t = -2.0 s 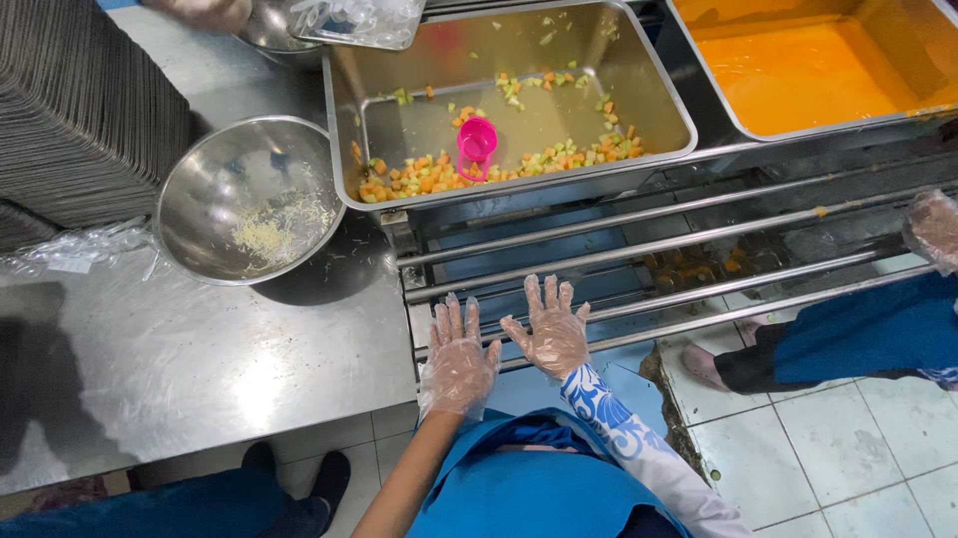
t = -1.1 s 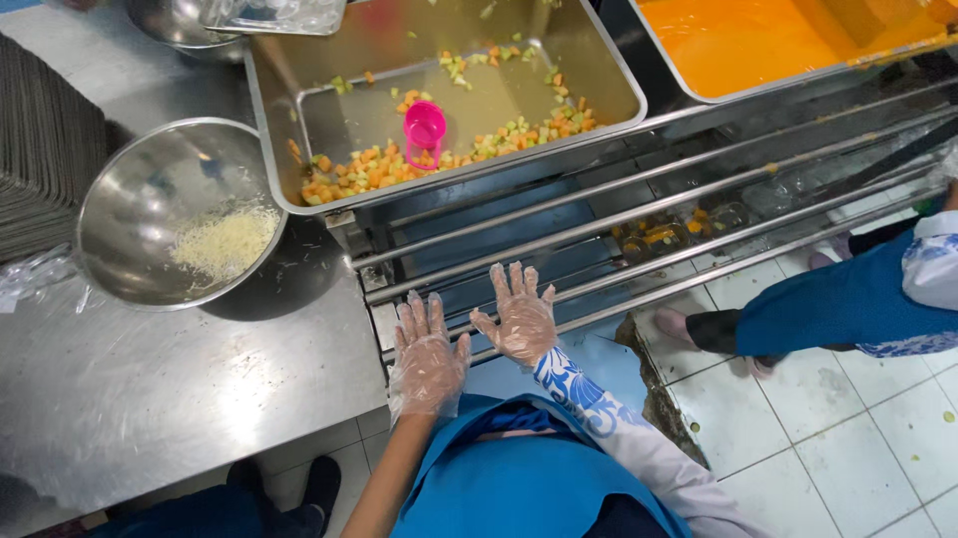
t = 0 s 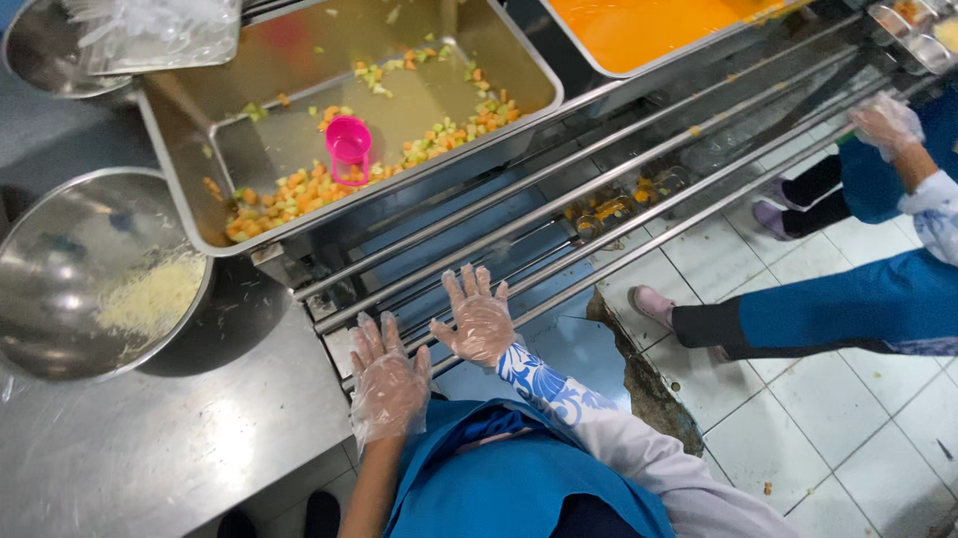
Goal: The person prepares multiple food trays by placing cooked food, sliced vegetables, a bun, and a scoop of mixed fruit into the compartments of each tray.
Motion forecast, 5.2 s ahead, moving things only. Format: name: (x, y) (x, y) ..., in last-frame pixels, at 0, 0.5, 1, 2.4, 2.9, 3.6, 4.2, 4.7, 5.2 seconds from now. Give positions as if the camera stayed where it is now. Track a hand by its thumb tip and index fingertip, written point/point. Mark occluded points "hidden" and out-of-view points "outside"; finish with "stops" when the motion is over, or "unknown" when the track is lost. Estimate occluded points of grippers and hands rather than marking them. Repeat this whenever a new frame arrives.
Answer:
pink plastic scoop: (347, 140) (347, 140) (347, 140) (347, 140) (347, 140) (347, 140) (354, 151) (351, 186) (318, 162)
steel compartment food tray: (919, 30) (919, 30) (919, 30) (919, 30) (919, 30) (264, 267) (234, 260) (226, 265) (266, 296)
left hand: (424, 348)/(383, 317) (424, 348)/(384, 317) (425, 348)/(383, 317) (425, 347)/(386, 316) (419, 342)/(385, 316) (351, 367)/(296, 359) (313, 366)/(289, 363) (316, 366)/(289, 354) (327, 382)/(295, 367)
right hand: (435, 328)/(452, 274) (435, 328)/(452, 276) (436, 328)/(453, 275) (437, 325)/(454, 272) (562, 231)/(569, 218) (354, 139)/(381, 148) (363, 128)/(372, 122) (371, 166)/(372, 172) (329, 149)/(322, 156)

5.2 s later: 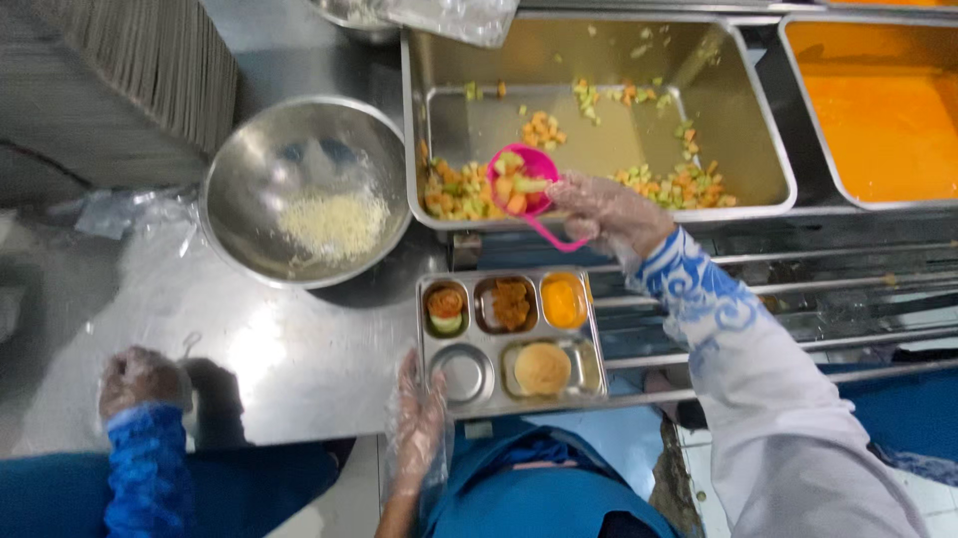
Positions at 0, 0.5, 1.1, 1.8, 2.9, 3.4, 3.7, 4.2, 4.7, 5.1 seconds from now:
pink plastic scoop: (522, 179) (460, 347) (614, 129) (617, 98) (617, 98) (617, 98) (617, 98) (617, 98) (623, 105) (629, 104)
steel compartment food tray: (509, 341) (509, 338) (514, 330) (405, 351) (298, 364) (271, 375) (271, 375) (271, 375) (271, 375) hidden
steel compartment food tray: hidden hidden hidden hidden (699, 338) (703, 327) (583, 345) (523, 343) stops
left hand: (443, 383)/(416, 352) (448, 390)/(427, 363) (434, 360)/(424, 344) (326, 383)/(318, 370) (236, 402)/(232, 407) (513, 432)/(496, 373) (494, 392)/(471, 352) (440, 356)/(418, 335) stops
right hand: (566, 191)/(548, 189) (482, 374)/(481, 369) (608, 139)/(600, 148) (338, 200)/(339, 190) (562, 321)/(549, 314) (782, 368)/(799, 351) (695, 278)/(701, 281) (599, 134)/(604, 129) (615, 133)/(621, 135) (593, 103)/(599, 118)

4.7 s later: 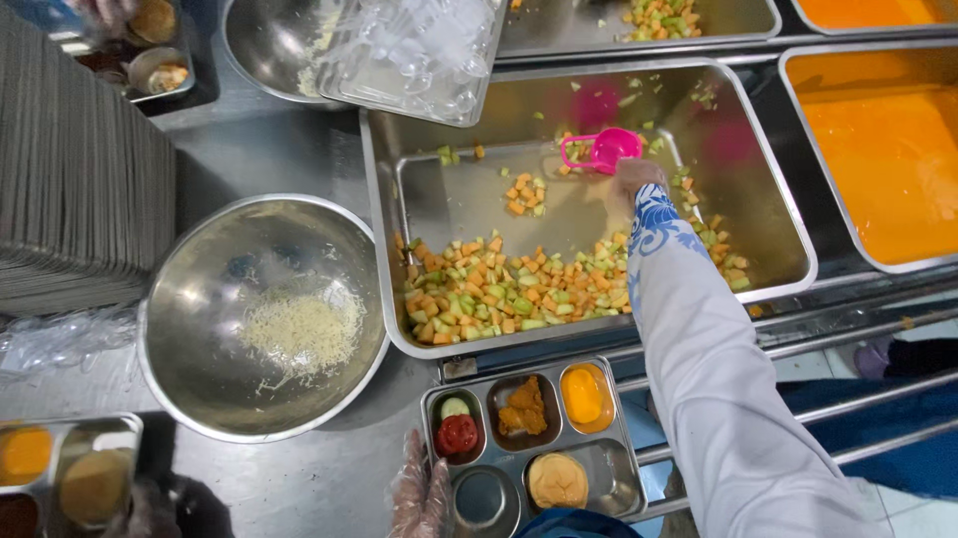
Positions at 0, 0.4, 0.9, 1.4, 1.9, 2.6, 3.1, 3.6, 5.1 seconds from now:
pink plastic scoop: (614, 149) (620, 149) (482, 240) (493, 291) (513, 260) (488, 451) (564, 204) (510, 228) (510, 228)
steel compartment food tray: (531, 448) (532, 449) (533, 453) (534, 459) (540, 468) (536, 460) (539, 467) (489, 442) (224, 495)
left hand: (441, 467)/(416, 436) (440, 464)/(417, 431) (445, 467)/(426, 434) (454, 479)/(433, 438) (459, 502)/(433, 456) (460, 510)/(445, 471) (459, 506)/(441, 475) (411, 495)/(404, 480) outside
right hand: (606, 177)/(613, 178) (580, 148)/(588, 162) (519, 235)/(534, 233) (523, 302)/(534, 299) (546, 285)/(541, 289) (525, 479)/(524, 480) (575, 243)/(588, 240) (344, 284)/(348, 281) (503, 422)/(503, 409)

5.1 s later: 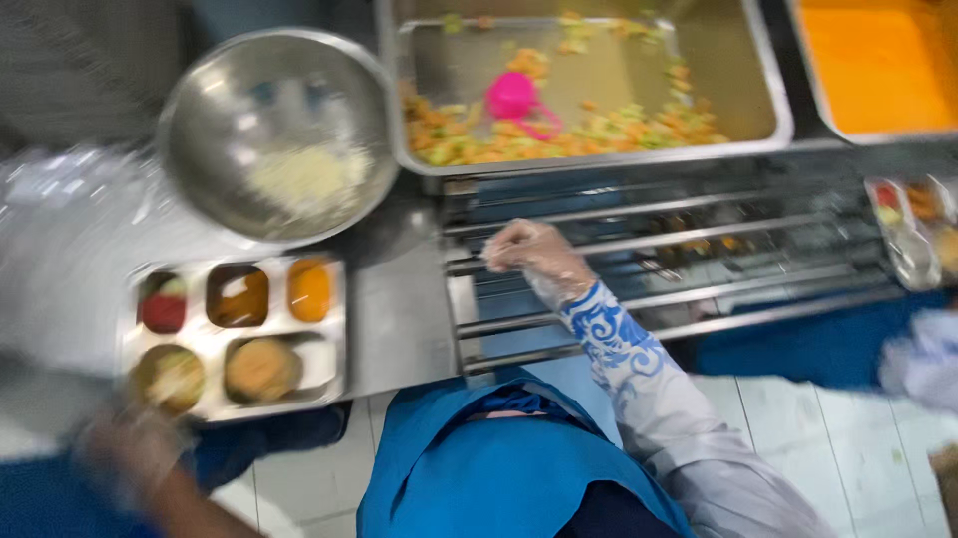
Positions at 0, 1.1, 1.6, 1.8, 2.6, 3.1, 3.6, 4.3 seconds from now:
pink plastic scoop: (512, 97) (512, 97) (512, 97) (512, 97) (468, 142) (517, 104) (532, 161) (498, 256)
steel compartment food tray: (235, 336) (195, 340) stops
steel compartment food tray: (919, 229) (865, 262) (593, 286) (533, 287) (516, 284) (525, 267) (531, 284) (525, 279)
left hand: (131, 387)/(112, 388) (527, 324)/(495, 291) (489, 316)/(453, 287) (459, 325)/(418, 298) (179, 161)/(163, 154) (448, 310)/(416, 285) (454, 326)/(421, 286) (458, 342)/(437, 296)
right hand: (500, 253)/(499, 246) (738, 278)/(764, 280) (585, 198)/(598, 179) (532, 113)/(544, 61) (500, 142)/(452, 135) (540, 110)/(536, 109) (559, 181)/(533, 170) (527, 264)/(511, 248)

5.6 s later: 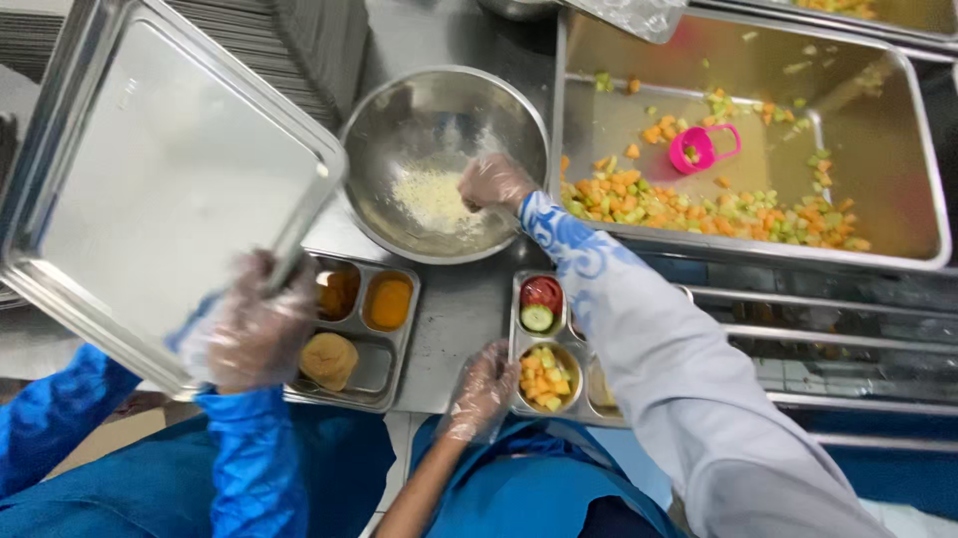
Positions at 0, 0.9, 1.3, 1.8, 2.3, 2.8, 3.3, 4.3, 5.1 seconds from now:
steel compartment food tray: (596, 350) (489, 335) (355, 335) (355, 344) stops
left hand: (515, 363)/(514, 350) (402, 353)/(386, 343) (347, 353)/(302, 345) (621, 395)/(584, 346) (616, 393)/(580, 346) (619, 400)/(579, 352) (612, 395)/(572, 349) (620, 404)/(584, 355) (596, 381)/(578, 346)
right hand: (467, 194)/(473, 202) (657, 368)/(654, 352) (727, 392)/(699, 361) (715, 372)/(704, 359) (718, 379)/(711, 366) (713, 385)/(703, 370) (708, 387)/(702, 371) (706, 388)/(702, 371) (758, 381)/(781, 388)

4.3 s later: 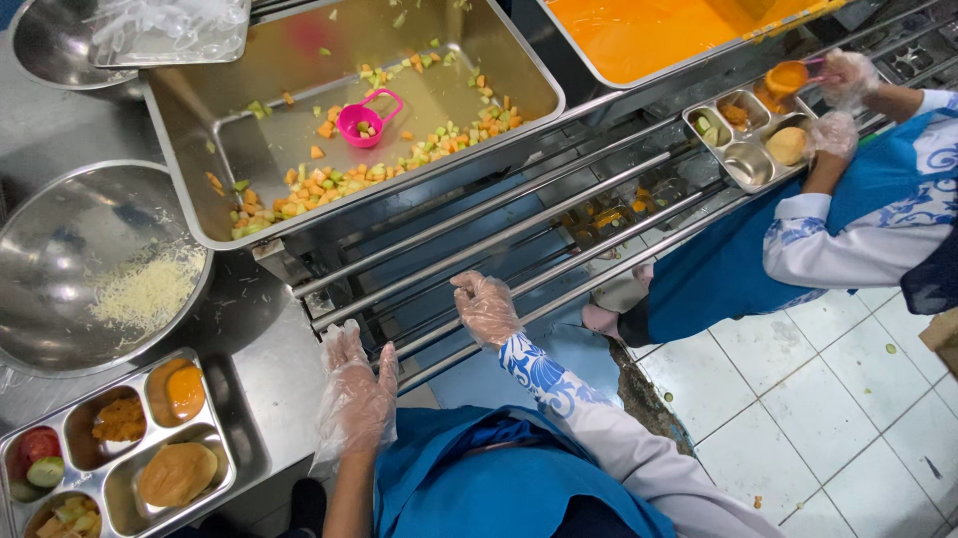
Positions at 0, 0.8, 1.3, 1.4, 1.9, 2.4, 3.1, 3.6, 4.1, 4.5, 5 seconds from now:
pink plastic scoop: (359, 126) (359, 126) (359, 126) (363, 120) (318, 169) (314, 186) (325, 299) (325, 262) (321, 126) (320, 311) (323, 157)
steel compartment food tray: (753, 131) (560, 206) (314, 293) (329, 298) (246, 252) (231, 268) (286, 312) (260, 331) (246, 309) (224, 300) (265, 313)
left hand: (390, 349)/(348, 329) (371, 343)/(348, 324) (334, 368)/(297, 354) (329, 388)/(315, 365) (308, 349)/(278, 336) (310, 362)/(281, 342) (297, 374)/(302, 350) (304, 380)/(299, 357) (310, 365)/(298, 346) (314, 372)/(294, 356) (339, 380)/(335, 359)
right hand: (458, 291)/(454, 280) (505, 260)/(527, 255) (364, 100)/(364, 90) (370, 104)/(366, 91) (327, 159)/(325, 153) (328, 182)/(328, 179) (336, 303)/(340, 288) (341, 271)/(346, 264) (335, 135)/(340, 134) (331, 312)/(325, 300) (334, 181)/(354, 176)

